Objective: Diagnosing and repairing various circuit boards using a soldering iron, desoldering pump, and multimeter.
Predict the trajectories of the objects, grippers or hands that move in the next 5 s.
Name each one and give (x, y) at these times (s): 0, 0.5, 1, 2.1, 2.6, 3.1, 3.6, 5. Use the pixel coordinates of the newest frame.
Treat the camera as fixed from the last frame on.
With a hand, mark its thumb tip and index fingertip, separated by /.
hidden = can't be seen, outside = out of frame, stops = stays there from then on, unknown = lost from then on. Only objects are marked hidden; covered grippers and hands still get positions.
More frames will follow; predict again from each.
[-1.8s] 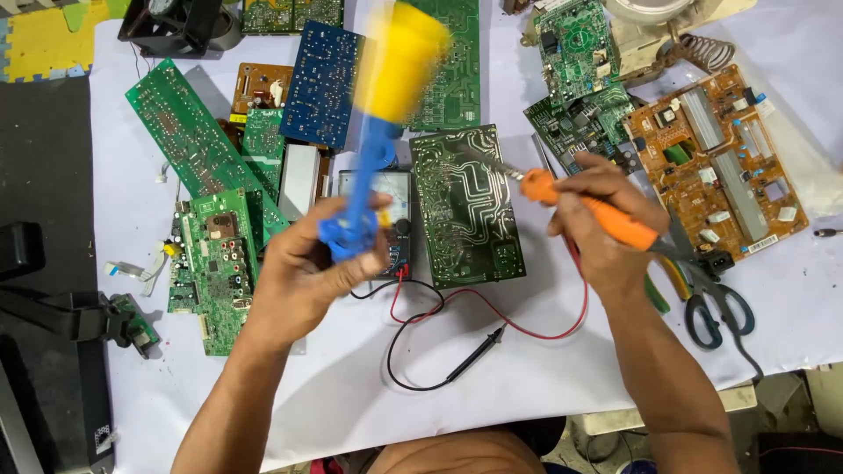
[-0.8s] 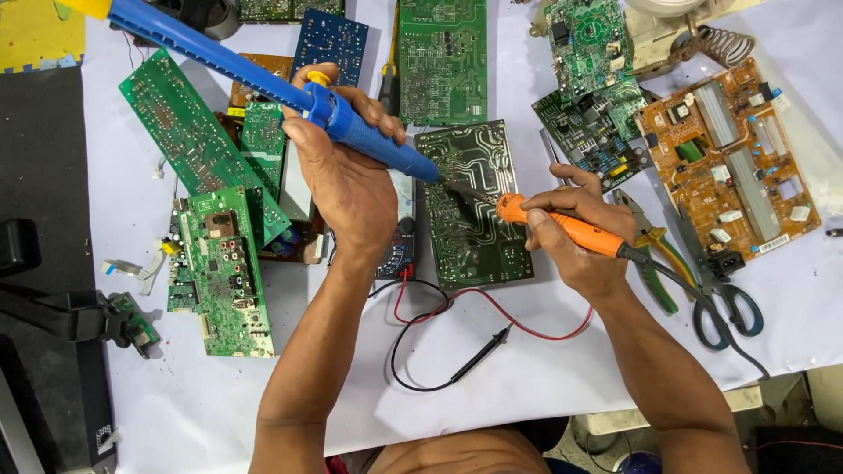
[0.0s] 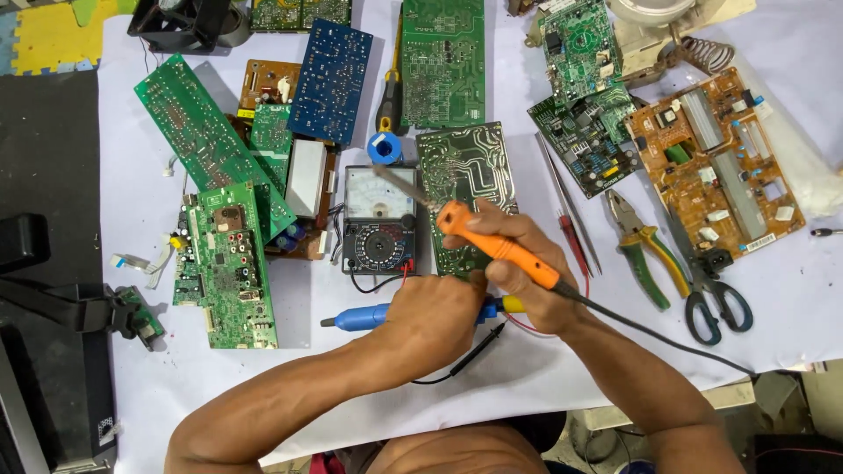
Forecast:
blue and yellow desoldering pump: (428, 311) (329, 169) (319, 113) (466, 295) (418, 269) (307, 103) (333, 100) (324, 122)
orange soldering iron: (485, 238) (567, 197) (542, 205) (557, 192) (603, 182) (537, 207) (541, 205) (564, 208)
left hand: (458, 315)/(469, 293) (388, 184)/(382, 146) (286, 127)/(322, 74) (454, 303)/(452, 289) (411, 278)/(415, 263) (274, 117)/(314, 60) (316, 110)/(345, 85) (288, 130)/(332, 82)
right hand: (487, 266)/(465, 224) (556, 189)/(550, 183) (530, 198)/(522, 191) (573, 225)/(547, 181) (595, 191)/(597, 166) (521, 205)/(520, 194) (525, 202)/(523, 190) (550, 197)/(541, 197)

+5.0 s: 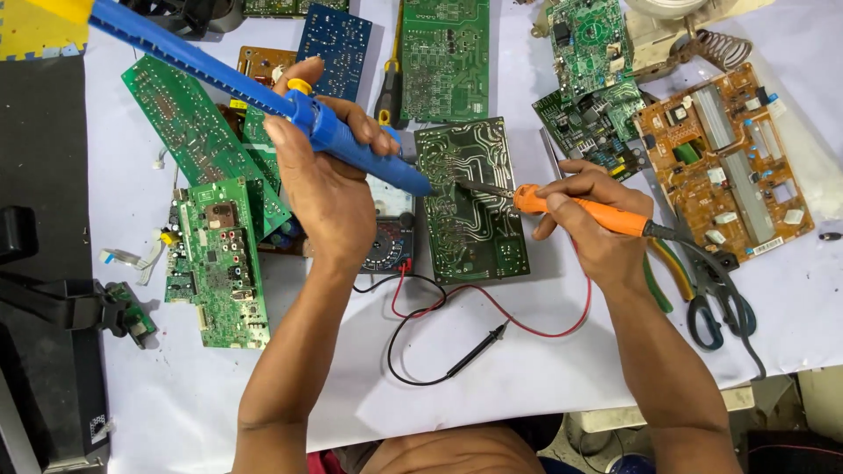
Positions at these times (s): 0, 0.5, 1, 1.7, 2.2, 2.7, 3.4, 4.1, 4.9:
blue and yellow desoldering pump: (311, 118) (343, 107) (461, 294) (325, 184) (326, 148) (329, 194) (407, 274) (296, 119) (447, 286)
orange soldering iron: (566, 207) (572, 207) (633, 186) (574, 223) (562, 223) (690, 185) (612, 195) (541, 219) (682, 178)
left hand: (271, 128)/(319, 74) (326, 122)/(358, 96) (454, 305)/(451, 283) (386, 189)/(371, 160) (299, 166)/(341, 116) (397, 189)/(351, 136) (405, 290)/(402, 272) (255, 135)/(309, 80) (450, 298)/(445, 276)
right hand: (553, 195)/(542, 195) (557, 195)/(548, 196) (680, 222)/(641, 166) (555, 215)/(545, 210) (546, 216)/(533, 213) (724, 215)/(704, 164) (606, 210)/(607, 171) (526, 212)/(518, 200) (720, 221)/(692, 150)

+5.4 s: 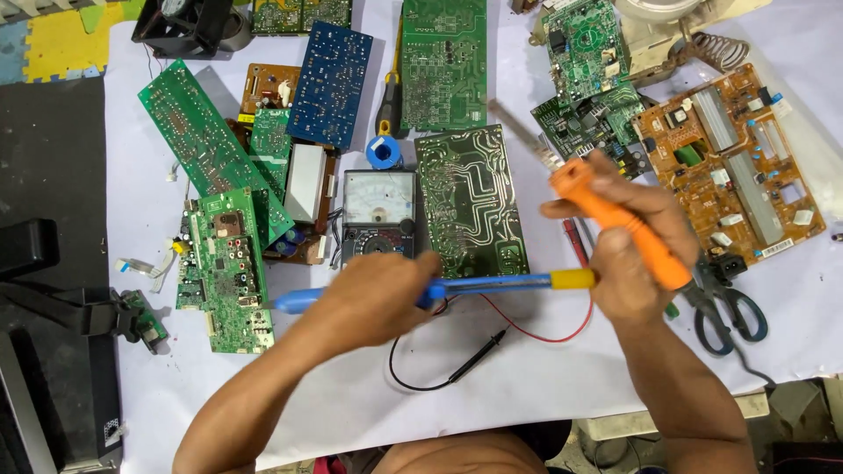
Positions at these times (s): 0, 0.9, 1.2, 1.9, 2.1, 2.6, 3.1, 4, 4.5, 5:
blue and yellow desoldering pump: (432, 290) (312, 125) (274, 143) (437, 321) (430, 325) (296, 187) (322, 174) (452, 323) (364, 237) (296, 162)
orange soldering iron: (602, 208) (535, 217) (606, 194) (514, 251) (501, 254) (584, 230) (559, 227) (525, 255) (602, 218) (548, 236)
left hand: (431, 307)/(420, 286) (288, 141)/(324, 102) (286, 145)/(275, 98) (483, 331)/(481, 303) (485, 330)/(477, 306) (267, 198)/(317, 144) (287, 190)/(329, 140) (480, 333)/(472, 301) (407, 259)/(394, 240) (259, 177)/(308, 127)
right hand: (611, 233)/(602, 189) (523, 210)/(514, 201) (611, 199)/(600, 173) (530, 295)/(501, 238) (509, 298)/(488, 244) (568, 225)/(554, 224) (543, 218)/(530, 216) (536, 293)/(508, 242) (595, 213)/(584, 202) (531, 229)/(519, 224)

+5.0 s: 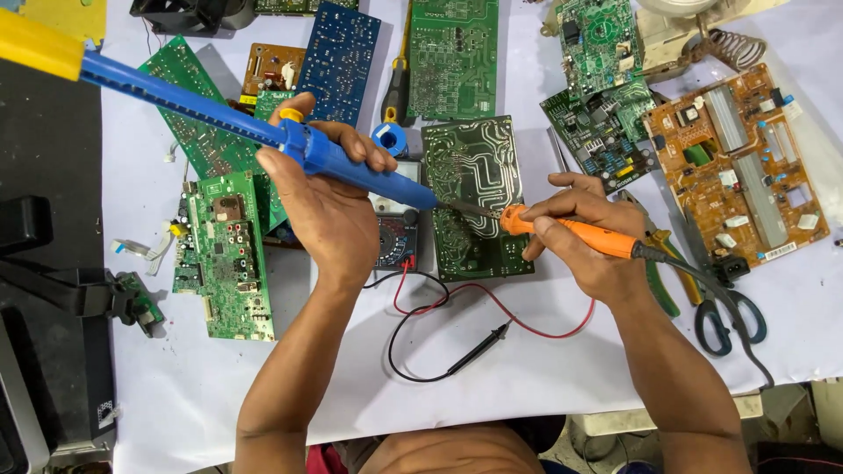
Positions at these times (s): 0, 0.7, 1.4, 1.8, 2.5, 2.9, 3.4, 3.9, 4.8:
blue and yellow desoldering pump: (300, 144) (307, 182) (405, 271) (271, 148) (327, 149) (430, 271) (434, 316) (292, 144) (398, 220)
orange soldering iron: (556, 228) (690, 189) (628, 202) (551, 230) (559, 230) (699, 188) (520, 251) (552, 239) (723, 182)
left hand: (262, 158)/(313, 107) (373, 199)/(346, 146) (419, 290)/(423, 263) (228, 166)/(291, 102) (298, 166)/(338, 135) (454, 294)/(447, 250) (471, 316)/(473, 295) (252, 161)/(298, 90) (438, 238)/(412, 195)
right hand: (539, 220)/(526, 215) (715, 211)/(697, 167) (615, 222)/(603, 184) (536, 222)/(526, 216) (544, 221)/(531, 217) (727, 239)/(716, 166) (533, 292)/(515, 232) (535, 231)/(525, 227) (759, 233)/(739, 162)

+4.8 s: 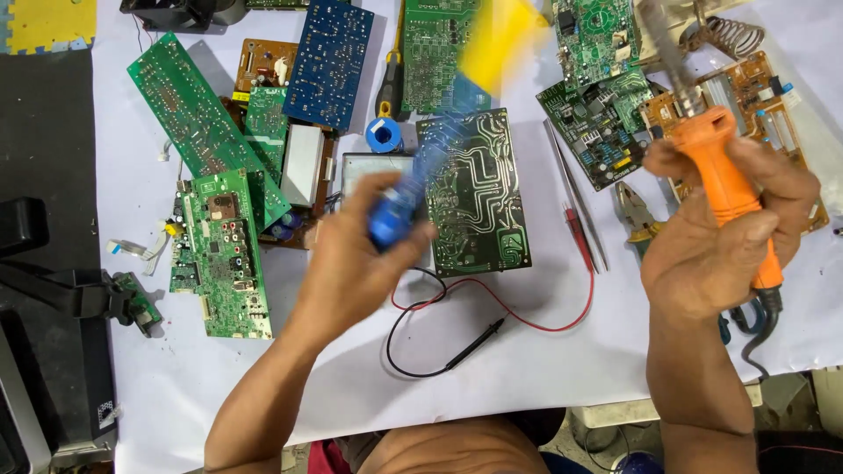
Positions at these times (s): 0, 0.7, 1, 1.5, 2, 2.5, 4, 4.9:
blue and yellow desoldering pump: (393, 215) (449, 292) (227, 255) (163, 245) (224, 268) (456, 362) (350, 214) (297, 168)
orange soldering iron: (719, 171) (563, 229) outside outside (817, 73) (809, 76) (759, 75) (759, 75)
green and brown circuit board with finned heatsink: (474, 192) (474, 192) (474, 192) (474, 192) (474, 192) (474, 192) (460, 190) (500, 181)
left hand: (433, 233)/(406, 190) (458, 307)/(453, 282) (259, 260)/(247, 213) (192, 236)/(134, 207) (261, 289)/(233, 211) (460, 414)/(480, 277) (377, 213)/(366, 182) (318, 202)/(262, 144)
right hand: (756, 222)/(735, 151) (560, 256)/(549, 207) outside/(832, 80) outside/(831, 65) (819, 44)/(801, 57) (817, 53)/(802, 61) (468, 253)/(427, 227) (561, 227)/(549, 210)

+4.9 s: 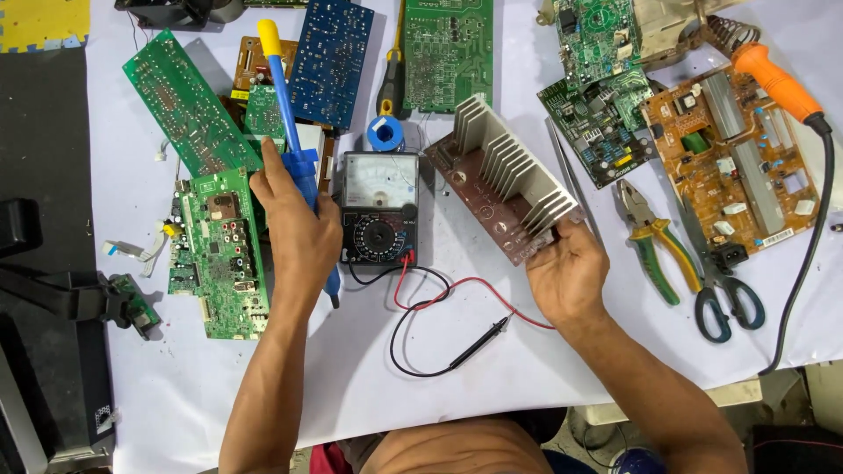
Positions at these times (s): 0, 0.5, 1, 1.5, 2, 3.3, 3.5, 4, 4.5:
blue and yellow desoldering pump: (299, 167) (307, 165) (323, 185) stops
green and brown circuit board with finned heatsink: (504, 180) (488, 188) (471, 180) (471, 180) (475, 175) (489, 161) stops
red multimeter probe: (584, 234) (584, 234) (584, 234) (573, 221) (567, 195) (587, 192) (548, 229) (568, 194) (533, 206)
black multimeter probe: (479, 342) (479, 342) (479, 342) (479, 342) (479, 342) (479, 342) (479, 342) (425, 265) (484, 224)
left hand: (321, 202)/(264, 143) (323, 198)/(296, 144) (398, 282)/(392, 238) (441, 448)/(468, 410) (502, 239)/(460, 187) (426, 174)/(437, 134) (468, 319)/(451, 307) (427, 290)/(414, 246) (488, 260)/(497, 241)
right hand: (563, 226)/(551, 209) (512, 244)/(488, 260) (526, 272)/(508, 276) (575, 224)/(588, 209) (570, 198)/(582, 192) (567, 196)/(564, 175) (519, 232)/(508, 225) (555, 187)/(552, 166) (515, 207)/(514, 196)

